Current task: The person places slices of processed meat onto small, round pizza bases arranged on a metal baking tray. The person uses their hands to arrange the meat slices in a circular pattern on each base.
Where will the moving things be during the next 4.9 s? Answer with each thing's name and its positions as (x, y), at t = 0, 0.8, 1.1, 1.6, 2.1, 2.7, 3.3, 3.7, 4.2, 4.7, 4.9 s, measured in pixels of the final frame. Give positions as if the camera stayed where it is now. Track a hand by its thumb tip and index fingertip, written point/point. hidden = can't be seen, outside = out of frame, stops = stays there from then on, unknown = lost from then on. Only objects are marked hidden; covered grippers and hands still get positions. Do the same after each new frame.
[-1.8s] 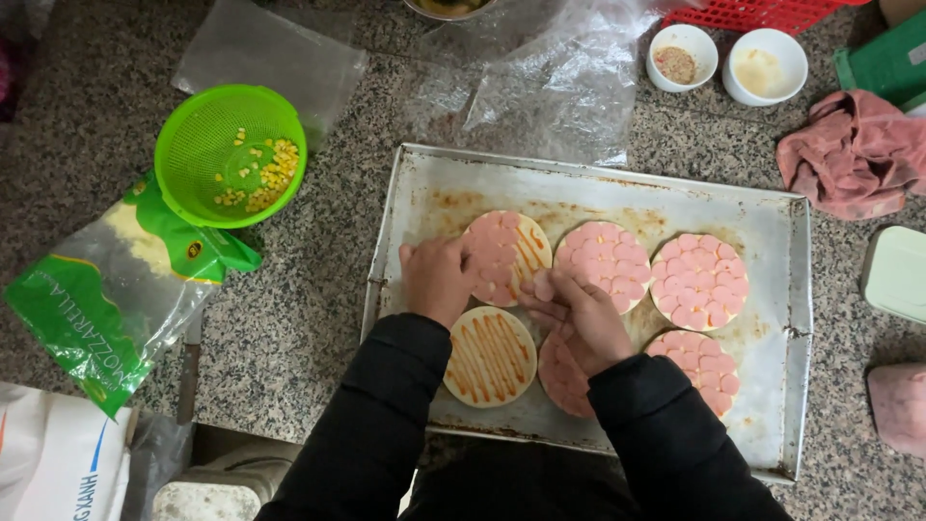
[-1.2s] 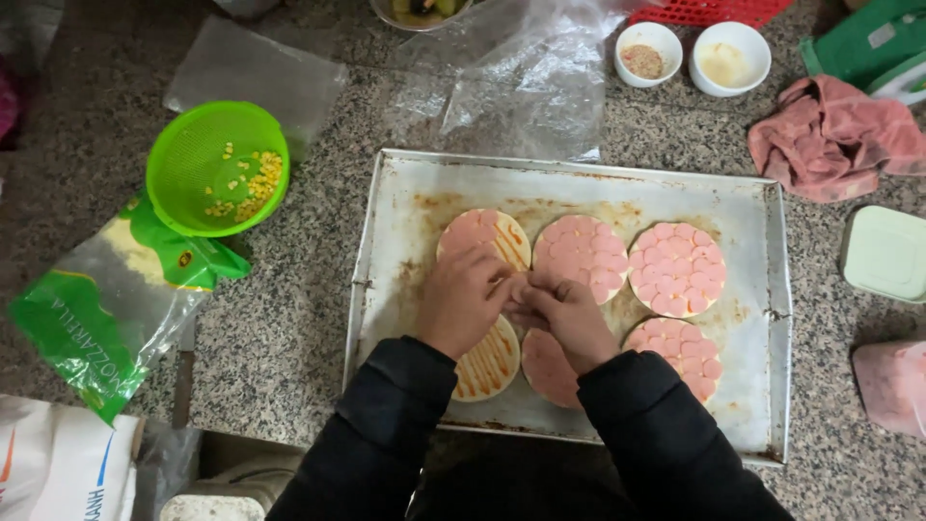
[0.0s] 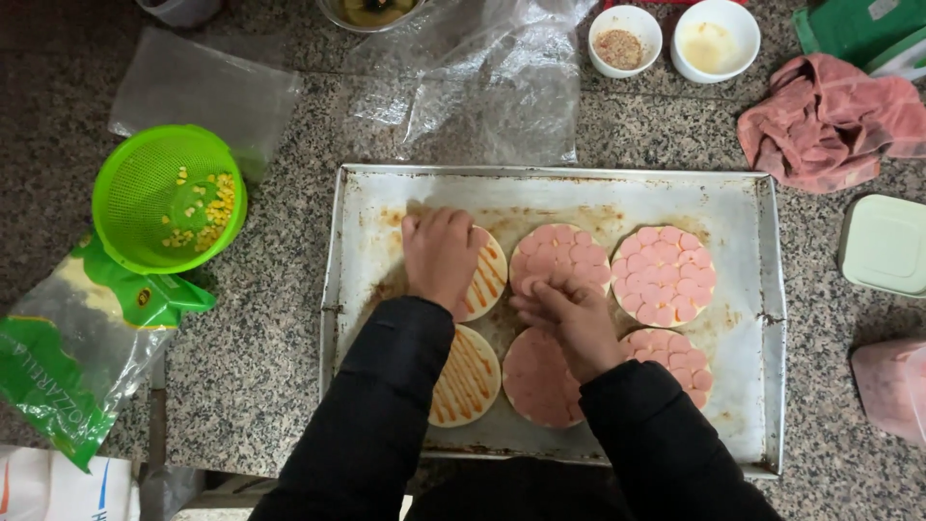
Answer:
small stack of pink meat slices: hidden hidden hidden hidden hidden hidden hidden outside outside outside (908, 419)
left hand: (478, 228)/(467, 234) (497, 255)/(487, 257) (490, 245)/(476, 258) (464, 240)/(448, 249) (552, 343)/(543, 336) (820, 436)/(802, 418) (864, 451)/(845, 428) (866, 451)/(846, 429) (860, 450)/(840, 429) (860, 461)/(842, 442) (849, 459)/(838, 427)
right hand: (535, 282)/(538, 283) (533, 280)/(527, 278) (538, 277)/(526, 276) (543, 277)/(531, 278) (684, 348)/(670, 339) outside (901, 381)/(900, 354) outside outside outside (917, 389)/(894, 408)

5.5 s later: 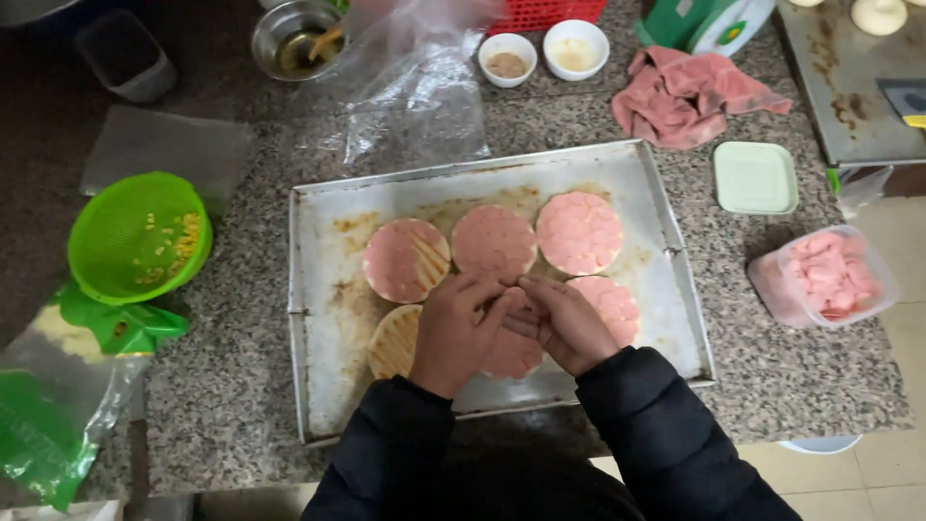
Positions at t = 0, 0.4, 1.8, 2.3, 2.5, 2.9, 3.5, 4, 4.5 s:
small stack of pink meat slices: (518, 302) (480, 291) (462, 277) (462, 272) (465, 276) (470, 272) (484, 259) (484, 258) (476, 264)
left hand: (514, 294)/(511, 298) (470, 282)/(466, 282) (453, 279)/(451, 276) (447, 271)/(443, 275) (451, 270)/(446, 272) (451, 263)/(447, 268) (434, 251)/(426, 264) (436, 250)/(427, 263) (467, 258)/(466, 250)
right hand: (516, 272)/(508, 284) (478, 269)/(481, 284) (451, 269)/(458, 278) (455, 263)/(455, 267) (456, 266)/(456, 271) (464, 262)/(464, 269) (488, 250)/(484, 256) (489, 251)/(486, 258) (470, 242)/(470, 254)

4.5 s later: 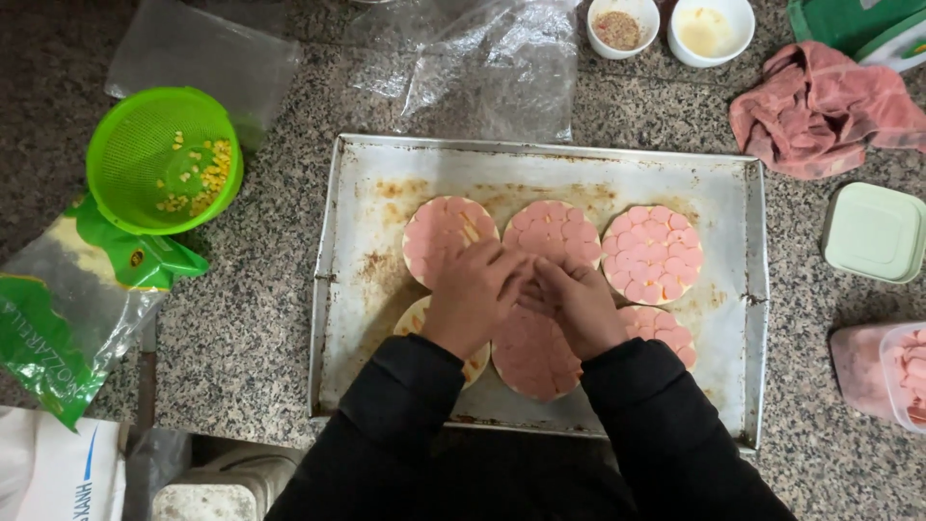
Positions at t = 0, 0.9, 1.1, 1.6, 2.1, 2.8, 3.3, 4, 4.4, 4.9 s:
small stack of pink meat slices: (534, 281) (538, 276) (539, 277) (527, 292) (510, 292) (521, 289) (514, 288) (505, 288) (499, 290) (513, 280)
left hand: (526, 273)/(526, 261) (488, 263)/(473, 271) (485, 256)/(470, 266) (511, 278)/(516, 264) (479, 287)/(460, 295) (468, 276)/(455, 292) (453, 282)/(447, 287) (477, 284)/(476, 283) (492, 287)/(484, 283) (469, 227)/(464, 229)
right hand: (533, 254)/(529, 267) (545, 261)/(548, 276) (547, 261)/(548, 276) (518, 277)/(517, 282) (514, 295)/(511, 281) (524, 287)/(523, 277) (516, 292)/(515, 277) (508, 295)/(508, 279) (495, 299)/(491, 279) (515, 279)/(514, 267)

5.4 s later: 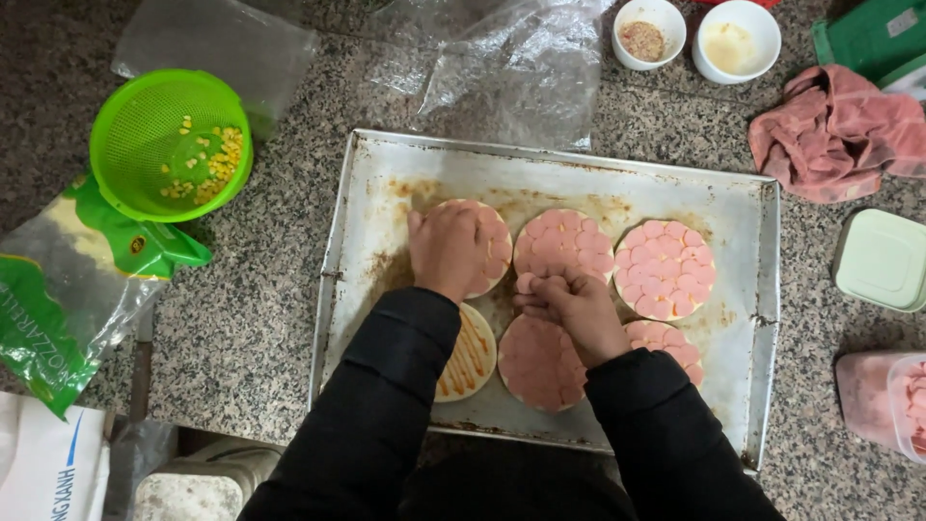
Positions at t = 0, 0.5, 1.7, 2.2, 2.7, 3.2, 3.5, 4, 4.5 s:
left hand: (485, 220)/(470, 236) (513, 283)/(514, 270) (479, 240)/(471, 250) (512, 289)/(511, 277) (505, 283)/(502, 281) (505, 289)/(508, 296) (488, 278)/(484, 277) (479, 264)/(467, 272) (466, 256)/(456, 264)
right hand: (532, 282)/(532, 275) (528, 276)/(520, 275) (544, 270)/(534, 269) (524, 278)/(517, 276) (523, 285)/(517, 288) (524, 277)/(519, 289) (536, 271)/(529, 284) (547, 271)/(543, 285) (533, 278)/(529, 294)

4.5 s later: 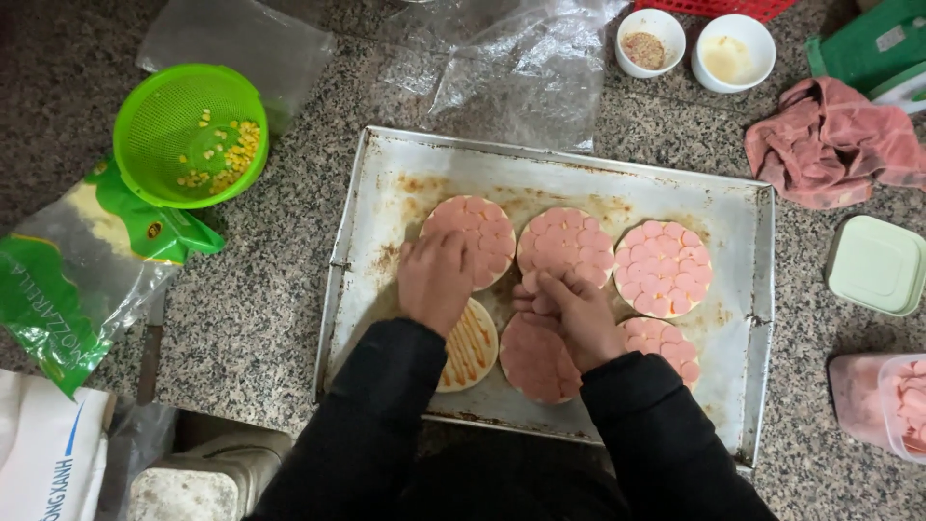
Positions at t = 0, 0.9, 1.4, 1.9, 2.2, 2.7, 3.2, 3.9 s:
small stack of pink meat slices: (535, 287) (475, 361) (521, 355) (524, 347) (525, 348) (506, 350) (494, 352) (495, 347)
round pink meat slice: hidden (462, 351) (425, 311) (436, 309) (443, 308) (454, 307) stops
round pink meat slice: hidden hidden hidden hidden hidden hidden (486, 348) (444, 323)
left hand: (472, 249)/(461, 257) (460, 359)/(458, 355) (431, 312)/(426, 313) (453, 302)/(440, 311) (460, 300)/(444, 304) (492, 356)/(492, 339) (488, 350)/(483, 345) (449, 327)/(444, 324)
right hand: (536, 270)/(532, 285) (469, 355)/(468, 351) (523, 344)/(514, 346) (528, 340)/(528, 340) (527, 344)/(522, 339) (514, 334)/(508, 344) (503, 340)/(501, 347) (502, 339)/(498, 343)

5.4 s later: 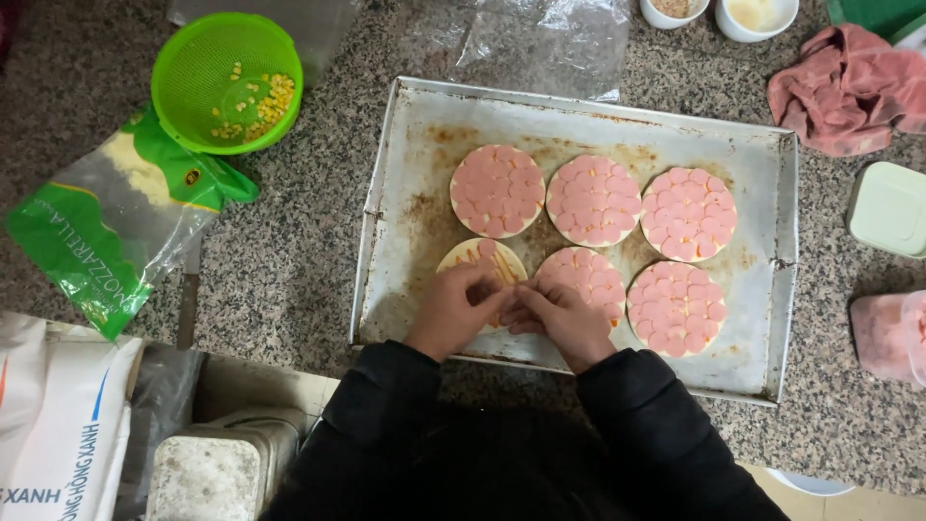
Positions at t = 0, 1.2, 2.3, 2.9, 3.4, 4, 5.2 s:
small stack of pink meat slices: (515, 300) (537, 295) (516, 295) (506, 299) hidden hidden hidden
round pink meat slice: (506, 289) (480, 279) hidden hidden (482, 281) (482, 281) hidden
left hand: (511, 297)/(502, 295) (481, 279)/(466, 291) (513, 288)/(500, 279) (500, 301)/(490, 307) (485, 303)/(476, 306) (479, 296)/(467, 312) (573, 295)/(575, 284)
right hand: (515, 288)/(508, 295) (553, 263)/(528, 281) (515, 290)/(512, 280) (498, 309)/(503, 299) (508, 311)/(505, 279) (526, 295)/(519, 282) (768, 318)/(757, 313)

